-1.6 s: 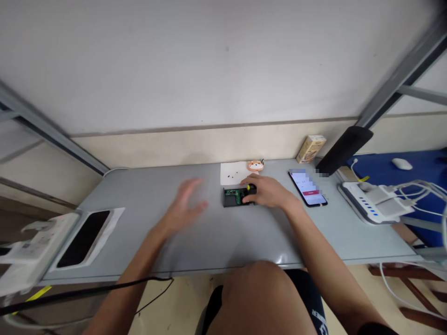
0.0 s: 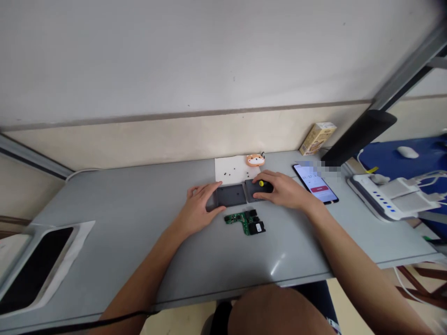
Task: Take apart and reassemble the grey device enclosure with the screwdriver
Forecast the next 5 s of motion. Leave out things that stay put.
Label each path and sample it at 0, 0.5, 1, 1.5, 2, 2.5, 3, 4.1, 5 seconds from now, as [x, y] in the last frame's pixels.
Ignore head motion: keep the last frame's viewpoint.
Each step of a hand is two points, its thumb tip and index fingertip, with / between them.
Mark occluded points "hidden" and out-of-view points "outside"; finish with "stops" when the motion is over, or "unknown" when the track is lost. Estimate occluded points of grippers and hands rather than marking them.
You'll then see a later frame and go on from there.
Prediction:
left hand: [223, 206]/[221, 183] [237, 221]/[243, 215] [233, 213]/[238, 211] [236, 214]/[242, 210] [220, 204]/[223, 187] [227, 208]/[230, 191] [243, 223]/[247, 220] [223, 208]/[222, 186] [223, 209]/[221, 187]
right hand: [255, 195]/[253, 184] [256, 183]/[254, 183] stops

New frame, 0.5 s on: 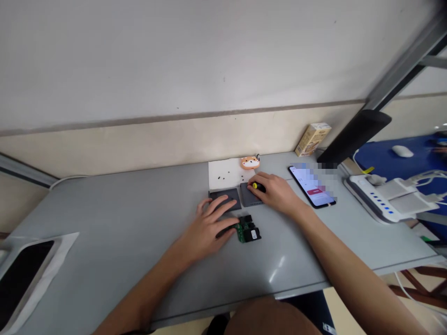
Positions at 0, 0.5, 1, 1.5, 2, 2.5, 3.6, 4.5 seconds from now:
left hand: [232, 228]/[239, 221] [227, 219]/[233, 217] [231, 221]/[237, 215] [215, 211]/[217, 192] [222, 214]/[224, 196] [238, 231]/[242, 227] [217, 214]/[216, 191] [218, 215]/[215, 192]

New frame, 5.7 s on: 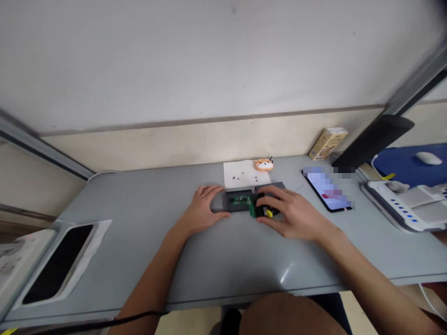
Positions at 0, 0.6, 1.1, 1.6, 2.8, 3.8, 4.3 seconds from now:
black and yellow screwdriver: [272, 211] [258, 199] [257, 200] [297, 170] [275, 173] [270, 179] [269, 181]
green circuit board: [251, 204] [242, 197] [243, 200] [247, 200] stops
left hand: [230, 213]/[226, 189] [230, 215]/[228, 192] [229, 215]/[226, 189] [251, 208]/[252, 183] [247, 210]/[250, 188] [239, 195]/[241, 197] [241, 198]/[244, 197]
right hand: [260, 219]/[257, 208] [248, 206]/[247, 199] [249, 208]/[247, 199] [316, 152]/[295, 166] [289, 157]/[277, 170] [282, 161]/[270, 176] [277, 164]/[270, 177]

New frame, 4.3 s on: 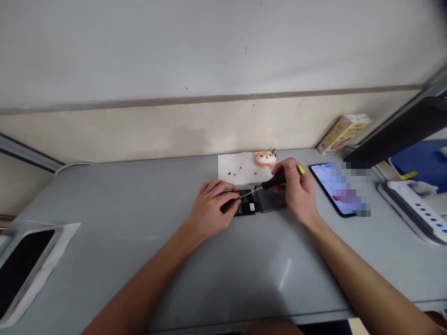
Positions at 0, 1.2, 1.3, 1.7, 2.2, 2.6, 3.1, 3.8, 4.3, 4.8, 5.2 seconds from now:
black and yellow screwdriver: [273, 181] [274, 185] [272, 184] [259, 174] [261, 175] [268, 172] [270, 168] [261, 172] [266, 171] [265, 172] [265, 177]
left hand: [238, 199]/[241, 198] [245, 212]/[248, 190] [245, 212]/[249, 193] [246, 212]/[246, 200] stops
right hand: [287, 161]/[274, 176] [276, 170]/[272, 182] [274, 168]/[272, 181] [252, 158]/[261, 174] [256, 156]/[262, 172] [259, 154]/[266, 169] [272, 147]/[264, 157] [283, 144]/[262, 164] [272, 149]/[271, 161] [273, 149]/[269, 160] [262, 160]/[265, 170]

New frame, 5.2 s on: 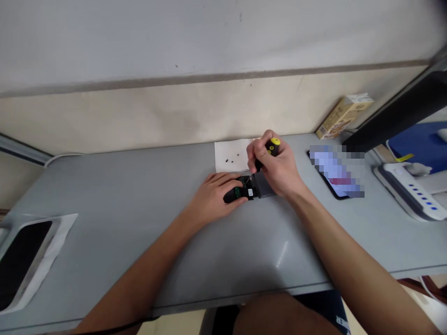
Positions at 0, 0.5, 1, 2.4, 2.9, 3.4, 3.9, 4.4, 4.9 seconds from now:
right hand: [260, 141]/[263, 153] [271, 131]/[268, 149] [274, 129]/[262, 142] [271, 131]/[265, 145] [275, 135]/[269, 151] [276, 131]/[273, 149] [282, 128]/[267, 146] [274, 133]/[267, 149] [284, 129]/[269, 145]

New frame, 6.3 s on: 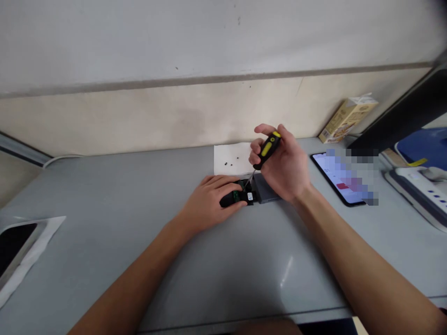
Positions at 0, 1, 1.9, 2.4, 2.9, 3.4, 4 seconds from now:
black and yellow screwdriver: [264, 155] [261, 156] [281, 138] [280, 142] [258, 151] [255, 152] [249, 158]
left hand: [244, 201]/[244, 192] [244, 202]/[244, 192] [242, 204]/[246, 192] [225, 181]/[233, 182] [225, 179]/[228, 177] [221, 179]/[225, 179] [214, 179]/[219, 183]
right hand: [290, 112]/[261, 138] [284, 114]/[260, 135] [309, 112]/[292, 127] [303, 118]/[290, 133] [281, 123]/[268, 141] [274, 126]/[263, 142] [260, 136]/[252, 148]

